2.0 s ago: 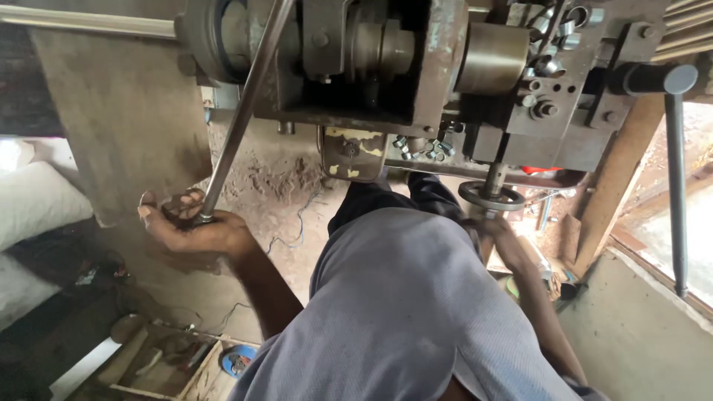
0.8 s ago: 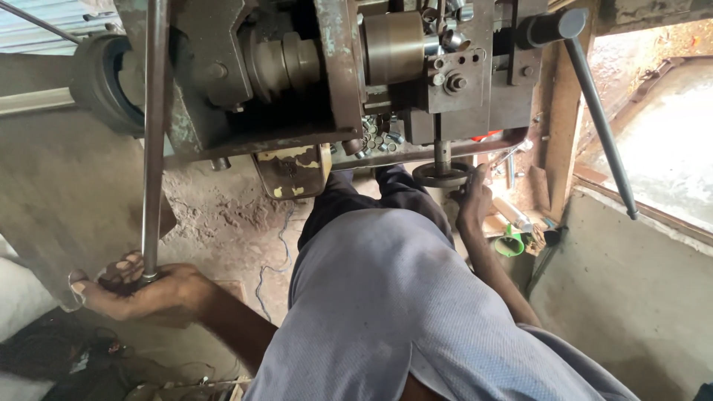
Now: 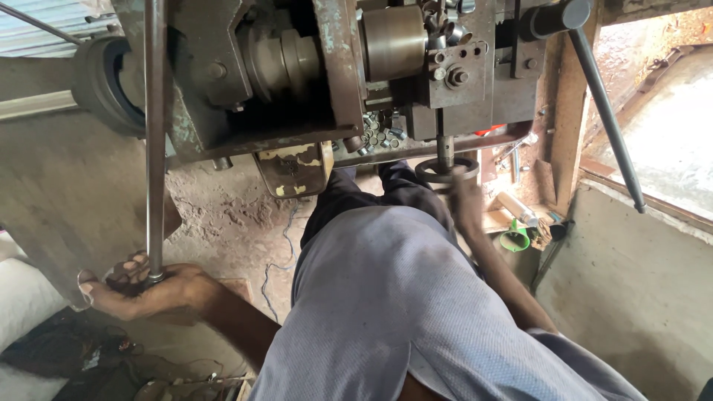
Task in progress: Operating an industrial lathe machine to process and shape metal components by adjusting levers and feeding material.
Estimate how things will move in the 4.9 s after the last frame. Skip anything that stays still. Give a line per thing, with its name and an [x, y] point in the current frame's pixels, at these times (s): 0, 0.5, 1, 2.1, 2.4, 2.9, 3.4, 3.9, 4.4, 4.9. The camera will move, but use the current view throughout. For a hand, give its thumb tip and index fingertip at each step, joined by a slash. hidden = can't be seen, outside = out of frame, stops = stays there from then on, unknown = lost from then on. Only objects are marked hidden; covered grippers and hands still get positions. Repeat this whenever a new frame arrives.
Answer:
left hand: [95, 295]/[85, 265] [114, 307]/[83, 280] [136, 296]/[80, 294] [89, 299]/[85, 273] [122, 277]/[84, 293] [128, 288]/[93, 290] [146, 300]/[83, 296] [95, 305]/[85, 271] [98, 300]/[88, 269] [95, 295]/[89, 270]
right hand: [460, 170]/[441, 189] [432, 192]/[422, 194] [413, 187]/[418, 189] [500, 159]/[473, 186] [471, 170]/[450, 193] [438, 190]/[435, 198] [415, 190]/[414, 195] [451, 174]/[439, 193] [498, 159]/[466, 183] [425, 170]/[417, 186]

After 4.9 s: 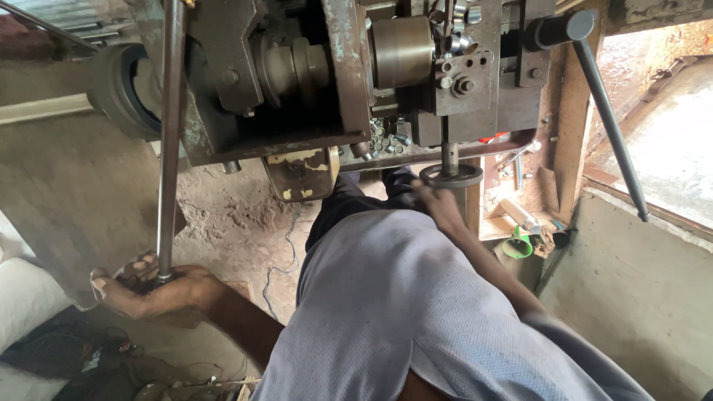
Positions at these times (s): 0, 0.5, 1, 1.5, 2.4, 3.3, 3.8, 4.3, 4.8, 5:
left hand: [102, 289]/[97, 264] [120, 295]/[104, 270] [95, 285]/[95, 262] [94, 291]/[92, 264] [96, 292]/[96, 264] [92, 295]/[88, 268] [89, 292]/[85, 263] [94, 291]/[89, 266] [98, 293]/[92, 266] [90, 287]/[90, 260]
right hand: [429, 176]/[420, 191] [416, 188]/[416, 196] [456, 199]/[451, 193] [492, 174]/[466, 172] [425, 177]/[422, 192] [415, 197]/[419, 197] [465, 179]/[447, 193] [500, 167]/[471, 194] [431, 183]/[431, 187] [442, 179]/[439, 184]

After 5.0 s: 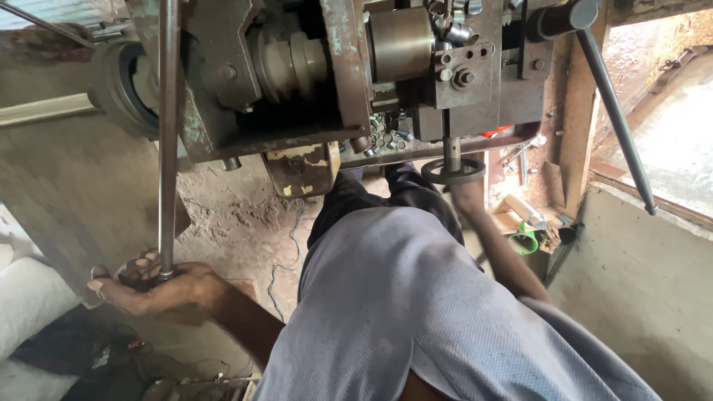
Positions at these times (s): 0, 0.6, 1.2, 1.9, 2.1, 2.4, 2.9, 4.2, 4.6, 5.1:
left hand: [97, 288]/[97, 260] [150, 280]/[108, 288] [133, 287]/[98, 275] [97, 292]/[93, 267] [100, 293]/[96, 267] [145, 291]/[102, 284] [122, 299]/[113, 268] [99, 295]/[90, 271] [111, 298]/[88, 270] [122, 301]/[109, 275]
right hand: [448, 174]/[444, 179] [427, 174]/[420, 170] [443, 180]/[435, 188] [502, 157]/[475, 186] [464, 171]/[451, 191] [458, 176]/[452, 180] [449, 178]/[439, 176] [502, 160]/[474, 185] [414, 182]/[417, 190] [437, 185]/[433, 182]

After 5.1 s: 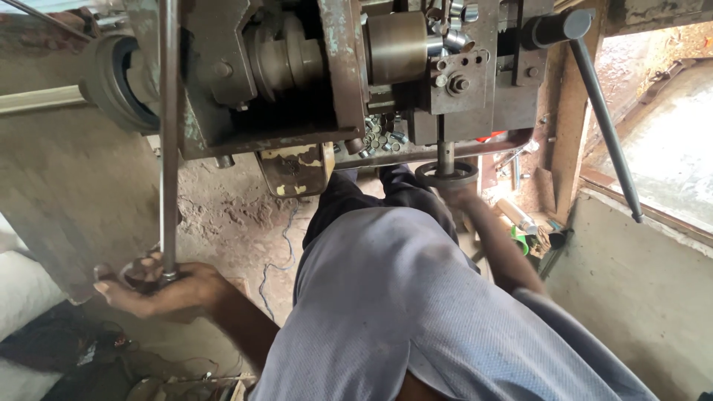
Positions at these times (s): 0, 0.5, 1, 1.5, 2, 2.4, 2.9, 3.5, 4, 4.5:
left hand: [113, 295]/[101, 269] [94, 291]/[81, 268] [97, 291]/[83, 264] [90, 290]/[78, 265] [97, 289]/[82, 262] [105, 295]/[94, 266] [89, 291]/[81, 264] [90, 286]/[81, 265] [95, 288]/[82, 266] [148, 285]/[97, 281]
right hand: [433, 187]/[428, 184] [458, 193]/[451, 191] [492, 168]/[463, 172] [497, 164]/[468, 190] [463, 186]/[458, 190] [441, 177]/[428, 172] [447, 183]/[445, 179] [499, 166]/[466, 187] [430, 181]/[431, 181] [428, 195]/[427, 196]

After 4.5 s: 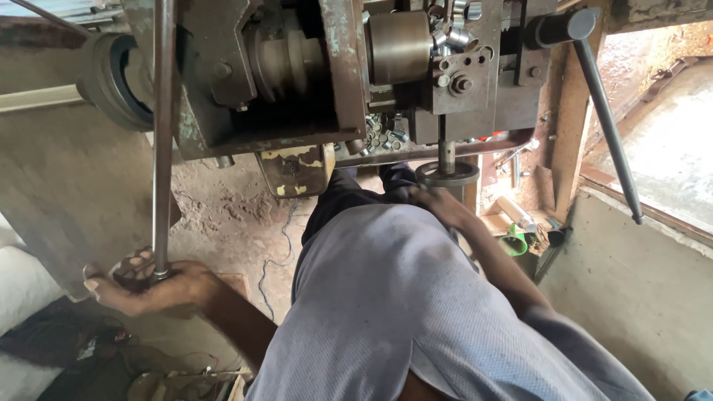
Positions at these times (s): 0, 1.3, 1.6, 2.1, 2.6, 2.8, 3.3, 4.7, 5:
left hand: [148, 283]/[96, 280] [109, 294]/[84, 270] [91, 292]/[76, 266] [132, 289]/[92, 274] [159, 284]/[104, 276] [94, 285]/[82, 259] [88, 285]/[77, 261] [145, 298]/[93, 282] [146, 280]/[107, 284]
right hand: [430, 193]/[428, 194] [501, 165]/[471, 185] [498, 164]/[471, 191] [464, 186]/[455, 189] [443, 179]/[427, 176] [428, 192]/[431, 191] [468, 180]/[451, 191] [434, 191]/[425, 197] [437, 177]/[429, 173]

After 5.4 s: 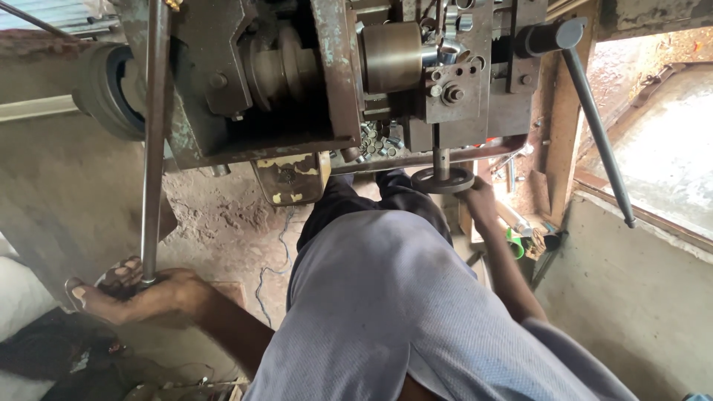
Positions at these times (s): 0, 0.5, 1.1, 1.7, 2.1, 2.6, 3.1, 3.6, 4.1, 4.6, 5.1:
left hand: [100, 307]/[76, 275] [131, 306]/[89, 286] [92, 306]/[76, 275] [100, 306]/[84, 277] [131, 303]/[89, 292] [91, 302]/[75, 275] [87, 297]/[77, 271] [85, 289]/[75, 267] [109, 300]/[95, 271] [134, 301]/[89, 283] [98, 293]/[82, 269]
right hand: [451, 187]/[445, 184] [489, 173]/[460, 187] [473, 177]/[451, 198] [423, 201]/[419, 199] [411, 198]/[413, 200] [438, 190]/[433, 204] [491, 172]/[458, 188] [404, 191]/[409, 188] [419, 188]/[420, 188] [453, 196]/[448, 193] [486, 175]/[460, 178]

